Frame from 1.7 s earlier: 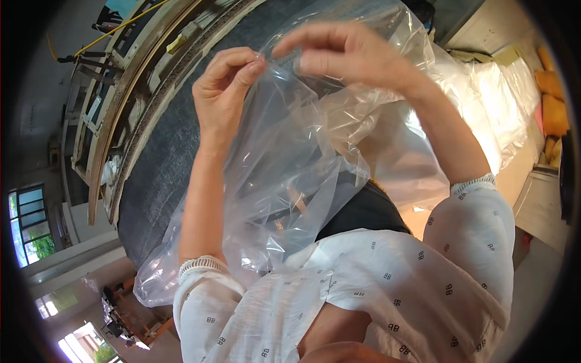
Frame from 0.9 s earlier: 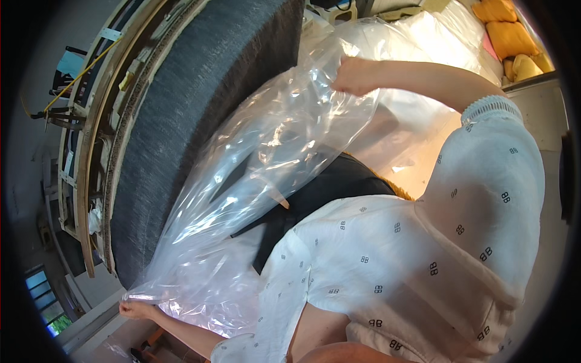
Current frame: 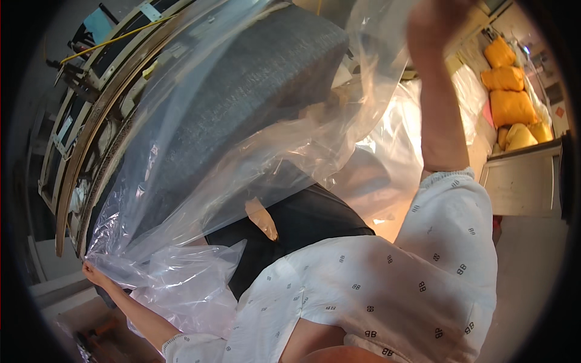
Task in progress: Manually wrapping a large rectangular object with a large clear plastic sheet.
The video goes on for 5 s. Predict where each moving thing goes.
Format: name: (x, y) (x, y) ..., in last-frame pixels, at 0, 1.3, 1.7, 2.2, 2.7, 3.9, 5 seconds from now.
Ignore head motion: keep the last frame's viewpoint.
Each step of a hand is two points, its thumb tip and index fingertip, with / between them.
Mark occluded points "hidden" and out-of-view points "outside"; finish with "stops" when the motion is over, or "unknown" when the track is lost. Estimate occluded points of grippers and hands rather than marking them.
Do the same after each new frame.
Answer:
large clear plastic sheet: (236, 154) (218, 203) (195, 226) (160, 254) (179, 247) (249, 172) (239, 192)
left hand: (85, 260)/(84, 261) (90, 259)/(89, 262) (81, 261)/(81, 262) (82, 260)/(83, 264) (82, 265)/(83, 266) (92, 282)/(90, 283) (114, 336)/(103, 330)
right hand: outside (316, 4)/outside (234, 254)/(222, 239) outside unknown

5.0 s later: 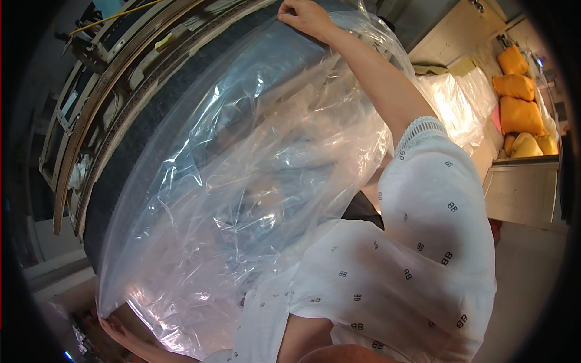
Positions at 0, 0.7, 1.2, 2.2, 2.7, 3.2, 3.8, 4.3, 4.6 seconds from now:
large clear plastic sheet: (245, 177) (215, 182) (203, 180) (187, 182) (153, 224) (162, 241) (244, 170) (268, 148) (295, 132)
left hand: (113, 327)/(102, 321) (84, 240)/(83, 241) (77, 220)/(78, 220) (75, 239)/(80, 237) (72, 278)/(75, 270) (82, 295)/(79, 290) (102, 288)/(101, 296) (80, 197)/(73, 188) (146, 136)/(142, 124)
right hand: (282, 16)/(285, 12) outside outside outside (296, 3)/(304, 1) (305, 20)/(307, 15) (358, 104)/(352, 85) (374, 70)/(375, 59) (396, 50)/(391, 49)

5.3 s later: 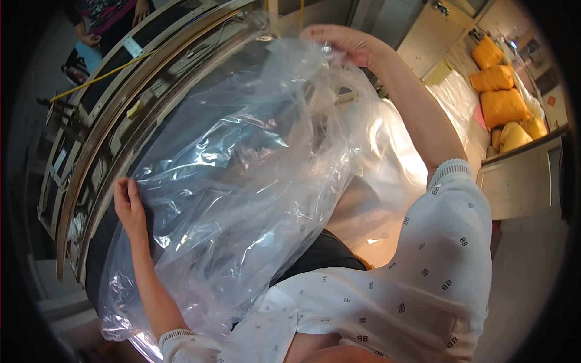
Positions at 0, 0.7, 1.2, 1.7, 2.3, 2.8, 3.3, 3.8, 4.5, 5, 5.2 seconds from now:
large clear plastic sheet: (250, 181) (217, 237) (210, 267) (181, 266) (196, 223) (191, 221) (189, 223) (184, 243) (214, 294) (214, 309) (193, 303)
left hand: (132, 183)/(132, 183) (144, 303)/(146, 303) (148, 343)/(146, 341) (111, 333)/(109, 329) (83, 231)/(83, 231) (86, 234)/(89, 244) (82, 244)/(86, 248) (91, 298)/(92, 296) (191, 207)/(189, 204) (198, 248)/(188, 244) (211, 287)/(211, 288)
right hand: (309, 37)/(304, 39) (209, 89)/(208, 85) (184, 143)/(186, 135) (155, 73)/(156, 76) (192, 71)/(197, 66) (201, 58)/(215, 49) (202, 46)/(214, 47) (188, 108)/(195, 112) (226, 221)/(220, 226) (220, 263)/(190, 241) (199, 200)/(191, 210)

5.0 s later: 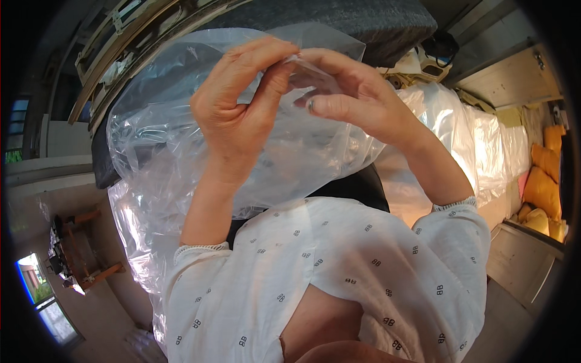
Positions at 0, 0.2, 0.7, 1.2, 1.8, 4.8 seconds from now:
large clear plastic sheet: (263, 150) (230, 145) (208, 147) (306, 64) (287, 108) (276, 108)
left hand: (292, 70)/(293, 53) (263, 135)/(269, 130) (30, 213)/(29, 207) (146, 126)/(143, 122) (85, 175)/(84, 178) (85, 179)/(84, 181)
right hand: (316, 88)/(291, 57) (315, 35)/(293, 46) (418, 61)/(401, 49) (484, 3)/(487, 2) (402, 3)/outside (396, 21)/(392, 11)

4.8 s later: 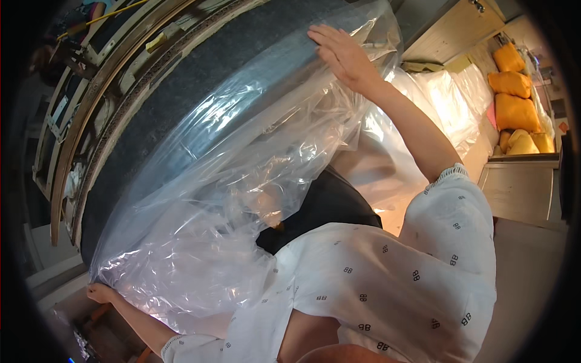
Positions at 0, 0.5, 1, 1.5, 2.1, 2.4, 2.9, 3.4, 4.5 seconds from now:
large clear plastic sheet: (236, 172) (229, 188) (194, 194) (195, 174) (189, 174) (186, 180) (195, 177) (226, 151) (231, 177)
left hand: (87, 287)/(87, 289) (96, 326)/(95, 320) (72, 256)/(70, 258) (72, 223)/(74, 222) (73, 225)/(76, 226) (74, 239)/(76, 236) (79, 283)/(80, 281) (104, 184)/(103, 175) (143, 306)/(137, 303)
right hand: (328, 40)/(321, 28) (308, 28)/(305, 19) outside outside outside outside (297, 12)/(302, 4) (315, 32)/(319, 8) (257, 37)/(248, 25)

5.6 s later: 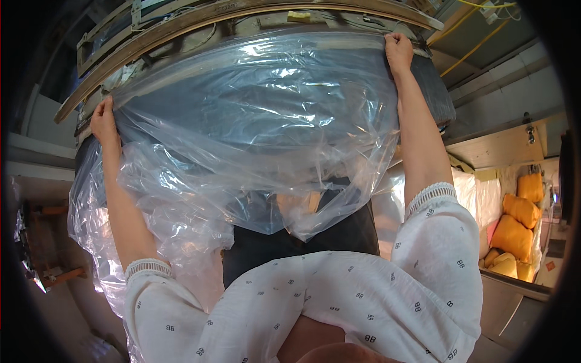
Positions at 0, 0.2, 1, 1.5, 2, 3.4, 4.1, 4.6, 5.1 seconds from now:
large clear plastic sheet: (254, 141) (251, 141) (252, 148) (226, 208) (278, 162) (148, 325) stops
large clear plastic sheet: hidden hidden hidden (144, 264) (144, 264) (144, 264) (167, 248) (197, 170) (394, 197)
left hand: (109, 97)/(109, 99) (112, 97)/(108, 105) (86, 125)/(87, 124) (138, 240)/(129, 234) (155, 207)/(161, 208) (140, 291)/(140, 282) (113, 288)/(105, 281) (315, 361)/outside (445, 226)/(455, 211)
right hand: (387, 35)/(390, 38) (389, 36)/(397, 37) (377, 39)/(381, 39) (381, 74)/(372, 56) (397, 79)/(389, 61) (119, 221)/(117, 211) (170, 345)/(160, 337) (383, 252)/(291, 193) (505, 318)/(506, 312)

